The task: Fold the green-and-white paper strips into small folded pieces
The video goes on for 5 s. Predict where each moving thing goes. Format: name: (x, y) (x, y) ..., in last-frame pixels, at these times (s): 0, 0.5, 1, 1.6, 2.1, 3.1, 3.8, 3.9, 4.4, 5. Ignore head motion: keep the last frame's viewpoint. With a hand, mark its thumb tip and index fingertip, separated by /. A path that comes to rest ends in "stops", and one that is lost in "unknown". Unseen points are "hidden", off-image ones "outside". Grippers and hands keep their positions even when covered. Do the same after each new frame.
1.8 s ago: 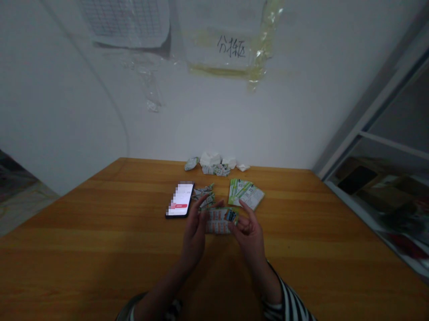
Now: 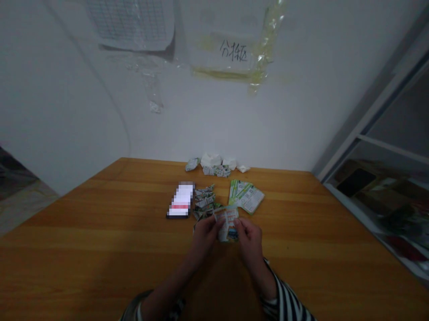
green-and-white printed paper sheet: (227, 223) (227, 221) (225, 216) (228, 214) (227, 215) (228, 228) (226, 235) (227, 241) (225, 244) (225, 232)
left hand: (227, 220)/(228, 225) (226, 218)/(227, 230) (217, 210)/(222, 206) (220, 215)/(220, 220) (219, 215)/(213, 209) (225, 220)/(225, 231) unknown
right hand: (236, 220)/(234, 232) (236, 219)/(232, 229) (236, 223)/(230, 222) (232, 220)/(236, 231) (231, 220)/(237, 231) (233, 219)/(234, 231) (234, 225)/(222, 219) (236, 236)/(224, 227) (229, 231)/(232, 237) (228, 230)/(226, 225)

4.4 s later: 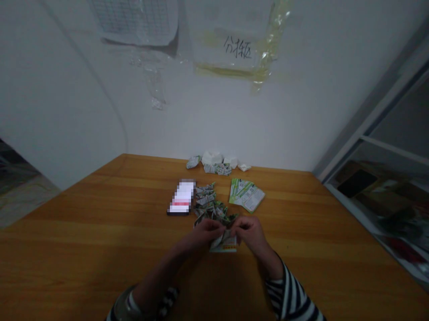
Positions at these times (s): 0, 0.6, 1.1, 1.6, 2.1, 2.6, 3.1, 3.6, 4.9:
green-and-white printed paper sheet: (225, 242) (225, 230) (226, 231) (228, 228) (227, 227) (229, 229) (228, 228) (229, 228) (227, 225)
left hand: (229, 228)/(223, 237) (226, 219)/(219, 229) (225, 220)/(220, 228) (225, 220)/(222, 228) (224, 223)/(223, 229) (226, 222)/(224, 229) (226, 222)/(224, 229) (226, 221)/(223, 229) (218, 222)/(221, 225)
right hand: (229, 229)/(232, 235) (229, 228)/(226, 224) (230, 226)/(225, 224) (232, 223)/(233, 225) (229, 222)/(231, 223) (230, 223)/(231, 227) (230, 222)/(230, 225) (231, 222)/(233, 229) (224, 224)/(223, 229)

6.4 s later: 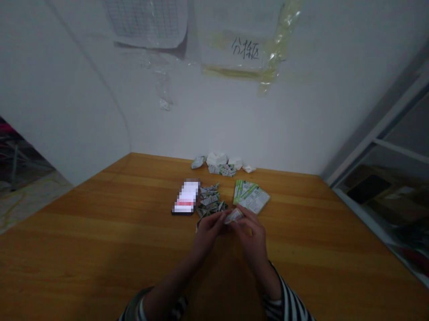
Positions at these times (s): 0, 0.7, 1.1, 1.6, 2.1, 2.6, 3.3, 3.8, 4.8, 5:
green-and-white printed paper sheet: (233, 217) (236, 215) (236, 219) (239, 221) (212, 224) (232, 218) (234, 218) (233, 222) (237, 230) (238, 231)
left hand: (229, 218)/(233, 213) (229, 219)/(230, 211) (228, 219)/(229, 215) (230, 222)/(229, 208) (212, 206)/(212, 202) (228, 217)/(232, 215) (231, 218)/(224, 218) (232, 218)/(234, 222) (237, 226)/(244, 227) (238, 227)/(244, 230)
right hand: (234, 223)/(232, 226) (234, 219)/(235, 226) (233, 219)/(235, 225) (233, 221)/(229, 227) (225, 238)/(223, 215) (237, 221)/(236, 223) (237, 221)/(240, 220) (236, 221)/(235, 215) (242, 216)/(231, 208) (243, 216)/(231, 207)

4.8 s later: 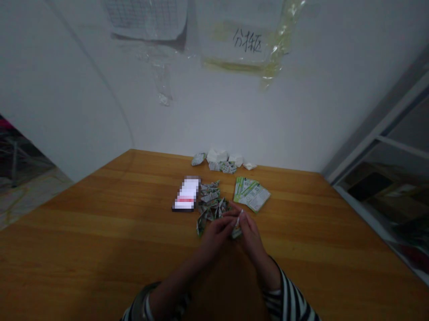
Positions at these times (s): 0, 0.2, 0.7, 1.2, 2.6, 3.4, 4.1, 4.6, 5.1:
green-and-white printed paper sheet: (237, 226) (238, 227) (236, 221) (235, 225) (238, 221) (236, 215) (235, 212) (232, 212) (232, 214)
left hand: (237, 222)/(244, 223) (238, 223)/(244, 226) (233, 228)/(238, 224) (230, 219)/(231, 222) (231, 219)/(234, 214) (229, 224)/(233, 215) (229, 221)/(232, 212) (228, 214)/(227, 206) (229, 215)/(230, 209)
right hand: (242, 213)/(231, 204) (243, 213)/(231, 204) (230, 222)/(228, 206) (239, 217)/(233, 206) (235, 231)/(232, 207) (240, 223)/(237, 217) (245, 221)/(240, 215) (240, 214)/(244, 211) (240, 215)/(240, 211)

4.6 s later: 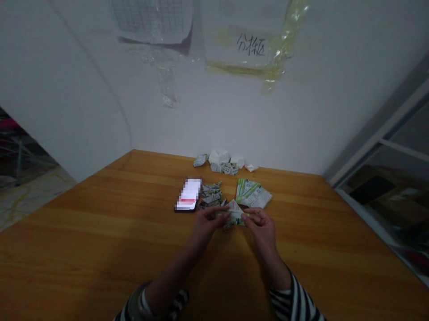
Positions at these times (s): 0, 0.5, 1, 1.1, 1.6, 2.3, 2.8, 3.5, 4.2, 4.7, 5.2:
green-and-white printed paper sheet: (234, 214) (234, 215) (237, 215) (238, 215) (234, 215) (233, 219) (233, 223) stops
left hand: (231, 215)/(229, 207) (231, 216)/(232, 210) (234, 223)/(235, 212) (233, 220)/(236, 213) (231, 218)/(233, 210) (227, 219)/(232, 213) (231, 221)/(234, 217) (233, 227)/(234, 215) (232, 230)/(231, 210) (234, 229)/(232, 212) (235, 226)/(232, 215)
right hand: (242, 215)/(246, 213) (242, 217)/(242, 213) (246, 215)/(245, 211) (246, 215)/(244, 212) (239, 220)/(238, 210) (240, 224)/(237, 217) (240, 219)/(238, 221) (236, 221)/(237, 219) (236, 226)/(235, 222) (235, 224)/(239, 227) (234, 225)/(239, 229)

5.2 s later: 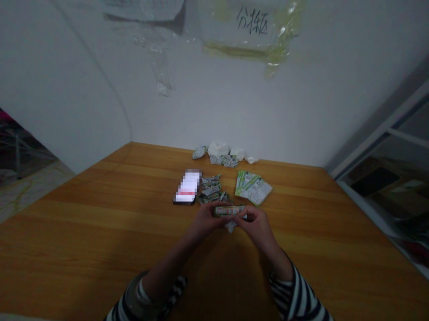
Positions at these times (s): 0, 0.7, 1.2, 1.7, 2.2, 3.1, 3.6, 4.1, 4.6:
left hand: (234, 218)/(232, 207) (235, 211)/(229, 200) (233, 210)/(232, 201) (228, 222)/(233, 213) (231, 217)/(231, 213) (228, 225)/(231, 220) (225, 215)/(232, 204) (229, 216)/(233, 197) (231, 208)/(234, 198)
right hand: (233, 217)/(238, 221) (238, 208)/(235, 222) (236, 213)/(238, 208) (241, 219)/(239, 216) (234, 216)/(236, 210) (230, 223)/(227, 214) (232, 220)/(225, 212) (237, 212)/(233, 210) (234, 215)/(238, 205)

